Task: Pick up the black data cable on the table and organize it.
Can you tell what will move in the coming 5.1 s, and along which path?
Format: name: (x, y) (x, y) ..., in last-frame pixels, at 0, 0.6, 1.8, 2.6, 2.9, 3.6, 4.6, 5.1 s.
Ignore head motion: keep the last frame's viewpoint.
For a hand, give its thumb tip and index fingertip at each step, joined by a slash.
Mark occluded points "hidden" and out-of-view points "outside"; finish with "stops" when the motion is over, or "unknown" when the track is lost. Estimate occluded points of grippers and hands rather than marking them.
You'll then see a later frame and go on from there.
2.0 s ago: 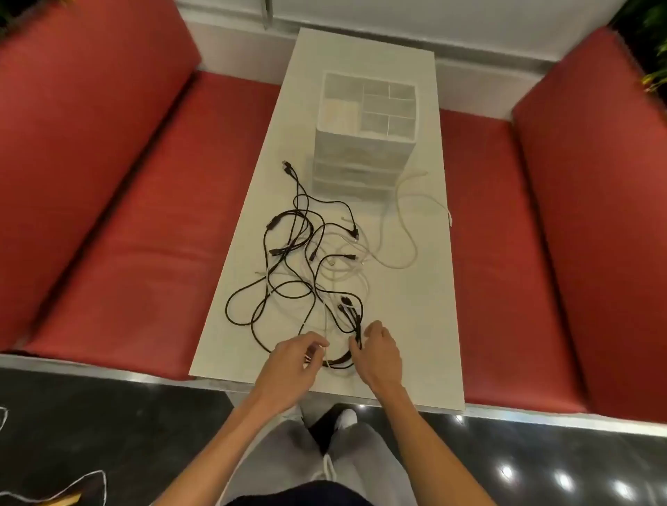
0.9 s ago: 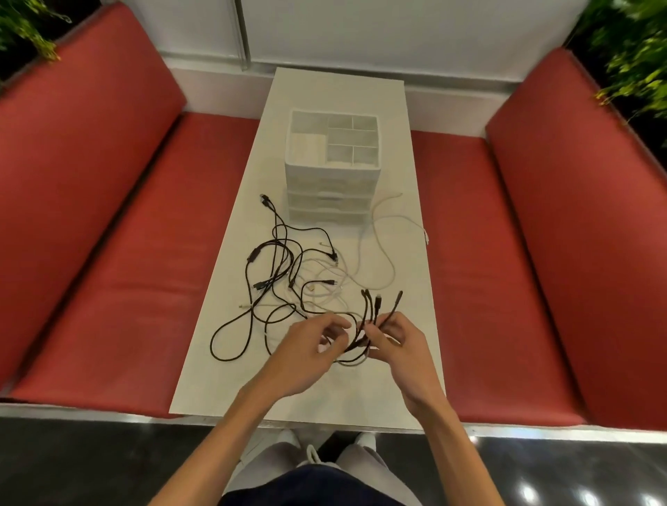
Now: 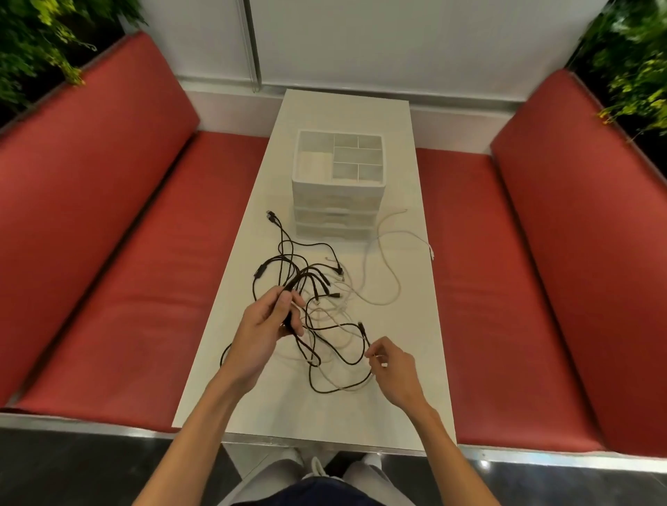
black multi-head cable bundle: (292, 308) (308, 304) (295, 319) (252, 347) (260, 352) (218, 391) (231, 344) (226, 364)
left hand: (286, 293)/(302, 306) (297, 312)/(311, 335) (277, 271)/(301, 280) (242, 271)/(265, 292) (262, 304)/(256, 340) (181, 308)/(193, 348) (220, 272)/(225, 306) (231, 285)/(221, 315)
right hand: (376, 358)/(369, 355) (339, 278)/(317, 281) (299, 300)/(301, 288) (258, 360)/(251, 345) (246, 375)/(249, 373) (279, 382)/(279, 405) (253, 275)/(251, 262) (274, 272)/(278, 271)

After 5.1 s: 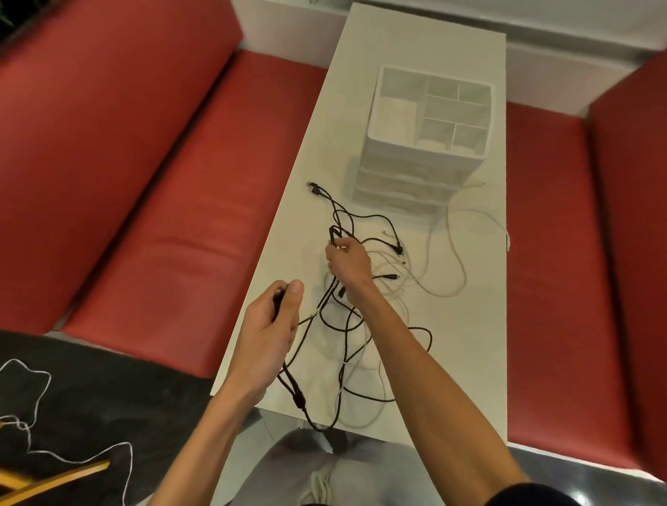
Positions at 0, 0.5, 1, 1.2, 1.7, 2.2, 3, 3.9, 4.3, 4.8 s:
black multi-head cable bundle: (290, 384) (284, 422) (323, 386) (331, 377) (311, 419) (309, 416) (355, 391) (362, 392) (340, 377) (348, 402)
black multi-head cable: (338, 240) (384, 305) (383, 355) (374, 373) (402, 352) (437, 374) (382, 428) hidden hidden hidden
left hand: (298, 282)/(284, 318) (313, 310)/(297, 351) (351, 278)/(371, 304) (365, 267)/(385, 297) (378, 326)/(375, 353) (361, 328)/(372, 319) (351, 319)/(364, 332) (369, 326)/(382, 315) (341, 305)/(342, 311) (372, 327)/(392, 297)
right hand: (330, 249)/(333, 246) (389, 270)/(364, 264) (393, 328)/(370, 340) (384, 352)/(365, 365) (428, 296)/(385, 290) (426, 286)/(402, 279) (361, 347)/(368, 339) (364, 343)/(366, 340) (408, 306)/(397, 295) (267, 280)/(256, 243)

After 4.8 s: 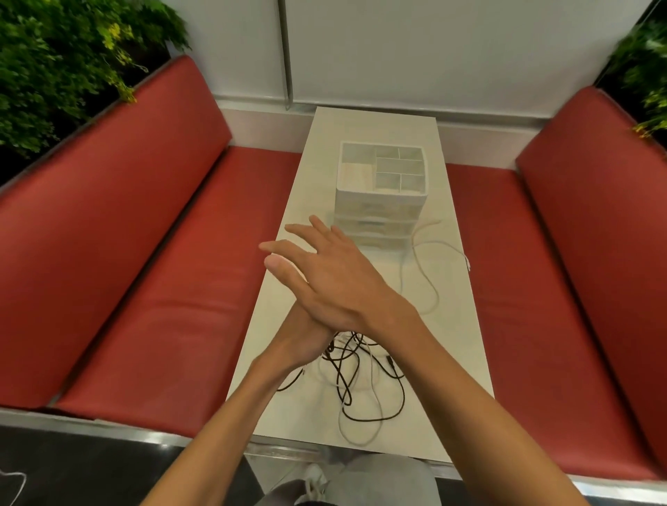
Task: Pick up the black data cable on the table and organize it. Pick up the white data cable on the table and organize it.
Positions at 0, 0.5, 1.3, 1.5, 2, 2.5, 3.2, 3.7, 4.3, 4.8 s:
black multi-head cable bundle: (339, 355) (311, 306) (301, 325) (289, 359) (275, 387) (295, 388) (320, 372) (330, 358) (325, 375) (314, 398)
white data cable: (434, 297) (434, 297) (434, 297) (434, 297) (434, 297) (434, 297) (434, 297) (425, 277) (404, 295) (356, 334)
left hand: (349, 295)/(359, 272) (272, 210)/(262, 257) (242, 238)/(241, 286) (251, 268)/(239, 314) (247, 301)/(229, 339) (287, 309)/(265, 333) (325, 304)/(302, 310) (341, 293)/(324, 299) (349, 298)/(335, 314) (346, 322)/(349, 329)
right hand: (273, 259)/(262, 246) (312, 320)/(316, 341) (332, 316)/(327, 348) (356, 314)/(351, 321) (299, 329)/(301, 332) (395, 347)/(386, 348) (406, 330)/(402, 333) (433, 304)/(431, 286) (399, 312)/(395, 297) (357, 356)/(348, 345)

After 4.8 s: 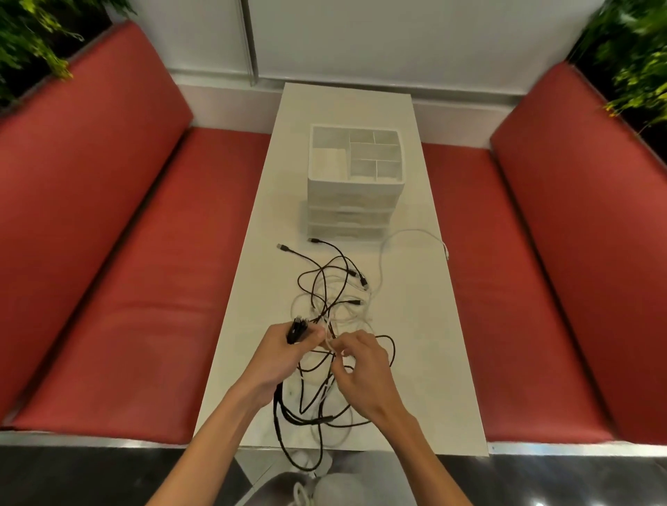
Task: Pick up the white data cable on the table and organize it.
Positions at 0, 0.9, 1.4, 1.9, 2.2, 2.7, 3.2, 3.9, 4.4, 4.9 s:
black multi-head cable bundle: (292, 412) (270, 423) (279, 386) (283, 403) (284, 400) (260, 402) (274, 404) (287, 390) (286, 384) (290, 381)
white data cable: (333, 344) (336, 295) (281, 309) hidden hidden hidden hidden hidden hidden hidden
short white data cable: hidden hidden hidden hidden hidden (337, 325) (350, 319) (365, 314) (381, 310) (398, 318)
left hand: (323, 327)/(327, 334) (288, 338)/(290, 346) (284, 313)/(283, 309) (279, 304)/(281, 301) (274, 299)/(282, 315) (237, 287)/(232, 324) (260, 308)/(254, 342) (272, 311)/(265, 341) (272, 302)/(265, 327) (276, 298)/(272, 315)
right hand: (337, 361)/(327, 349) (342, 260)/(331, 249) (283, 318)/(284, 309) (278, 332)/(280, 328) (276, 345)/(286, 341) (346, 350)/(356, 356) (333, 316)/(337, 325) (366, 322)/(361, 313) (379, 290)/(377, 295) (402, 245)/(418, 260)

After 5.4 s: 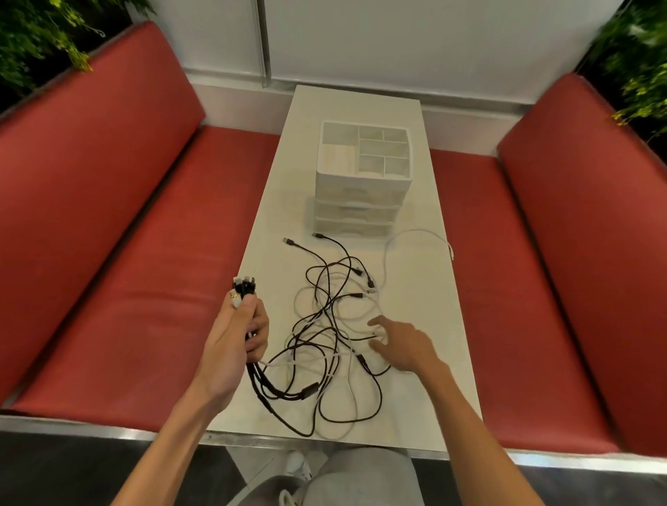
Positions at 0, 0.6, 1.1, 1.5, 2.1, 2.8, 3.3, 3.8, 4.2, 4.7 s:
black multi-head cable bundle: (273, 386) (266, 396) (284, 395) (292, 402) (281, 405) (289, 382) (289, 365) (292, 350) (300, 358) (308, 371)
short white data cable: (377, 334) (407, 332) (436, 352) (428, 351) (413, 351) stops
black data cable: (375, 384) (375, 384) (375, 384) (375, 384) (368, 371) (380, 301) (335, 318) (305, 302) hidden hidden
left hand: (252, 295)/(251, 319) (241, 307)/(241, 330) (271, 307)/(269, 332) (289, 322)/(281, 348) (277, 329)/(271, 351) (286, 304)/(287, 323) (281, 292)/(283, 316) (291, 294)/(305, 288) (309, 305)/(309, 323) (306, 338)/(314, 349)
right hand: (371, 340)/(371, 325) (402, 300)/(398, 303) (392, 359)/(418, 357) (398, 340)/(399, 337) (364, 360)/(365, 360) (420, 263)/(425, 249) (332, 283)/(340, 273) (302, 306)/(307, 310) (330, 265)/(311, 259) (243, 283)/(235, 304)

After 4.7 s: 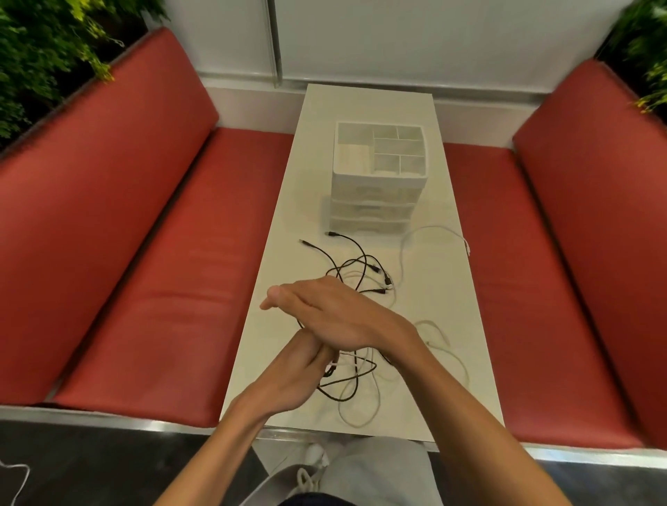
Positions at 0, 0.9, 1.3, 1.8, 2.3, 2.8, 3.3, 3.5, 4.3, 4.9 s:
black multi-head cable bundle: (333, 367) (312, 353) (311, 358) (318, 343) (321, 338) (317, 345) (321, 334) (316, 337) (315, 334) (308, 321)
black data cable: hidden (398, 321) (398, 321) (398, 321) (384, 314) (374, 219) (335, 247) (322, 268) hidden hidden
left hand: (330, 336)/(338, 346) (289, 296)/(285, 331) (295, 297)/(288, 328) (302, 285)/(295, 314) (308, 281)/(302, 311) (303, 284)/(298, 316) (316, 284)/(318, 293) (315, 313)/(321, 295) (302, 273)/(296, 299) (267, 255)/(262, 277)
right hand: (273, 285)/(264, 305) (349, 352)/(357, 349) (339, 333)/(342, 331) (389, 267)/(384, 265) (385, 266)/(386, 265) (402, 201)/(402, 201) (336, 277)/(334, 259) (326, 288)/(324, 275) (336, 329)/(324, 335) (322, 365)/(319, 320)

